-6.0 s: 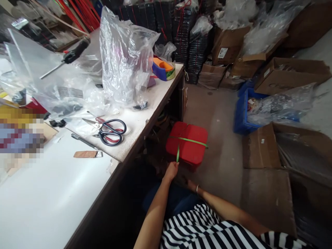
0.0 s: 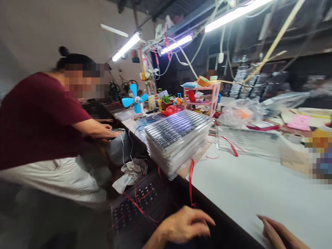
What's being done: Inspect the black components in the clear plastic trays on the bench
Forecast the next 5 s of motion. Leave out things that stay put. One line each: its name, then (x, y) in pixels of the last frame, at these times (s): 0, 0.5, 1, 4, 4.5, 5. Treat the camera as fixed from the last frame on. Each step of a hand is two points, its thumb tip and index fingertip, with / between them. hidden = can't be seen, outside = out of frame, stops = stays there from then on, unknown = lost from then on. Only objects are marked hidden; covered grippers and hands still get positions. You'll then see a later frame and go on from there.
clear tray of black components: (178, 127) (178, 127) (178, 127) (231, 195) (283, 219) (281, 216)
clear ribbed plastic tray lid: hidden hidden hidden (232, 192) (282, 216) (281, 214)
red plastic tie strap: (191, 180) (194, 173) (177, 173) hidden (182, 165) (182, 165)
left hand: (203, 228)/(210, 225) (199, 195)/(187, 184) (171, 188)/(170, 186) (164, 168)/(170, 157) (224, 177)/(220, 177) (218, 178)/(219, 168)

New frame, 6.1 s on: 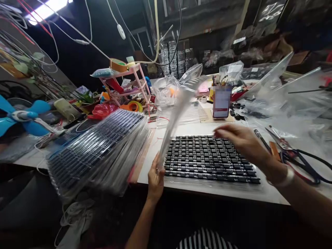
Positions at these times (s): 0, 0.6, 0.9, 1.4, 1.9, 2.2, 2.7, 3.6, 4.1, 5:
clear ribbed plastic tray lid: (177, 116) (166, 109) (145, 112) (139, 113) (140, 115) (142, 115) (137, 111) (135, 111) (134, 111) (179, 113)
left hand: (162, 168)/(159, 153) (157, 168)/(157, 154) (155, 166)/(155, 153) (156, 165)/(155, 153) (156, 166)/(155, 153) (155, 166)/(154, 153) (156, 166)/(155, 153) (156, 165)/(155, 153) (156, 165)/(155, 152) (164, 170)/(160, 154)
right hand: (218, 132)/(214, 132) (173, 136)/(173, 137) (188, 126)/(187, 125) (240, 119)/(241, 119) (236, 120)/(239, 120) (237, 118)/(240, 120) (238, 118)/(241, 119) (242, 122)/(242, 121) (245, 124)/(239, 122) (233, 151)/(220, 146)

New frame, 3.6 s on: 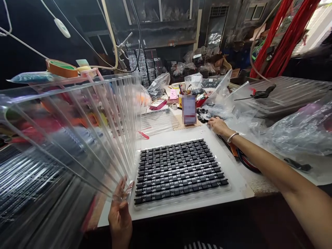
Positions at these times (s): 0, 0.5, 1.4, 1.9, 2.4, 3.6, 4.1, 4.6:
clear tray of black components: (178, 171) (178, 171) (178, 171) (178, 171) (178, 171) (192, 214) (191, 205) (181, 178)
clear ribbed plastic tray lid: (86, 131) (84, 132) (147, 127) (128, 119) (190, 168) (192, 209) (191, 204) (182, 179)
left hand: (122, 201)/(122, 180) (121, 201)/(122, 179) (131, 204)/(128, 180) (125, 207)/(124, 181) (158, 214)/(144, 184) (117, 231)/(138, 199) (121, 202)/(128, 189) (134, 172)/(133, 177)
right hand: (208, 126)/(208, 126) (211, 128)/(206, 126) (204, 160)/(193, 157) (168, 158)/(154, 157) (241, 150)/(227, 145) (248, 200)/(232, 187) (242, 180)/(226, 171) unknown

